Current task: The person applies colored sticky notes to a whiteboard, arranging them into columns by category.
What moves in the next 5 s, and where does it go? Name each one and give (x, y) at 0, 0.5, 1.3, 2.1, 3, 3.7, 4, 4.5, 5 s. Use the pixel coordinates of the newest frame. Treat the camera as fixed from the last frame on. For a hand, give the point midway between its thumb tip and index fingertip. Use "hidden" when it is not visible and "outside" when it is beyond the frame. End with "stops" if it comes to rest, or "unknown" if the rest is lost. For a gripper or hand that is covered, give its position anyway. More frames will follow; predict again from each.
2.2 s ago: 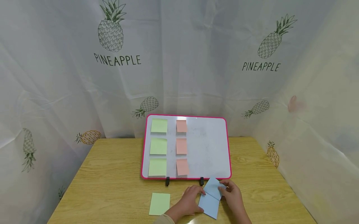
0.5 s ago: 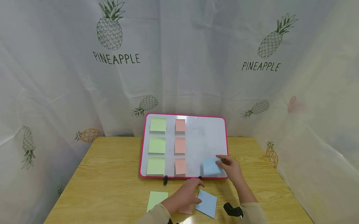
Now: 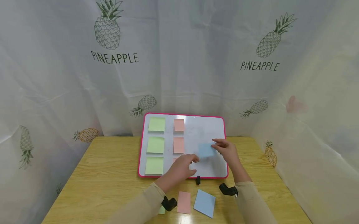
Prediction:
blue sticky note: (206, 150) (202, 131) (197, 125) stops
left hand: (199, 169) (190, 139) (189, 130) (194, 131) (195, 130) (195, 131) (196, 131) (197, 133) (196, 142)
right hand: (214, 144) (211, 131) (204, 127) (202, 130) (199, 129) (201, 129) (202, 129) (203, 132) (204, 141)

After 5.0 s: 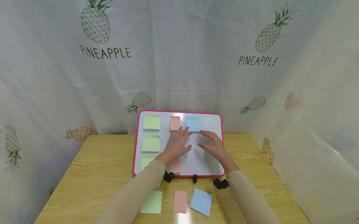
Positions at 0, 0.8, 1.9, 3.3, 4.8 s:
left hand: (192, 140) (195, 164) (195, 203) stops
right hand: (200, 139) (203, 165) (204, 201) (200, 207) (204, 202)

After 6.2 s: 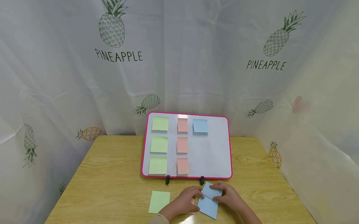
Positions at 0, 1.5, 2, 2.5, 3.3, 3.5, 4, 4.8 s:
blue sticky note: (211, 191) (214, 188) (215, 187) (216, 183) (217, 164) (215, 159) (210, 147) (202, 141)
left hand: (203, 208) (203, 209) (204, 208) (205, 209) (206, 196) (206, 182) (198, 153) (194, 146)
right hand: (212, 196) (217, 192) (218, 188) (220, 184) (220, 163) (218, 159) (214, 144) (209, 146)

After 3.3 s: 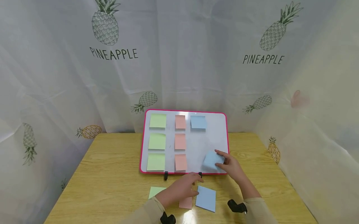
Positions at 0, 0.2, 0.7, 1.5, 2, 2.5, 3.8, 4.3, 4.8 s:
blue sticky note: (214, 161) (212, 155) (207, 143) (199, 138) (198, 139) stops
left hand: (202, 191) (202, 178) (195, 150) (191, 143) (193, 142) (196, 144) (196, 146) (195, 147) (196, 154)
right hand: (217, 159) (215, 155) (211, 141) (206, 142) (203, 145) (203, 146) (203, 142) (206, 143) (207, 152)

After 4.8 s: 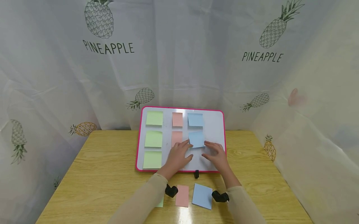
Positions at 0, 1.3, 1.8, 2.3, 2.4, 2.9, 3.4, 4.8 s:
blue sticky note: (203, 196) (203, 196) (203, 196) (202, 196) (202, 196) (202, 196) (203, 195) (205, 189)
left hand: (194, 152) (199, 188) (198, 198) (198, 198) (198, 198) (198, 198) (199, 198) (198, 195)
right hand: (205, 150) (205, 188) (206, 199) (206, 204) (205, 204) (206, 202) (207, 201) (208, 198)

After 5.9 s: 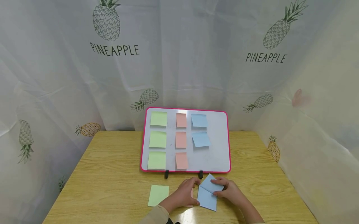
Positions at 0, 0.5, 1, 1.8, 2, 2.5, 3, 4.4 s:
blue sticky note: (211, 184) (212, 183) (211, 183) (211, 184) (212, 183) (211, 181) (212, 179) (212, 169)
right hand: (214, 189) (215, 187) (219, 184) (219, 187) (219, 188) (219, 184) (221, 182) (222, 166)

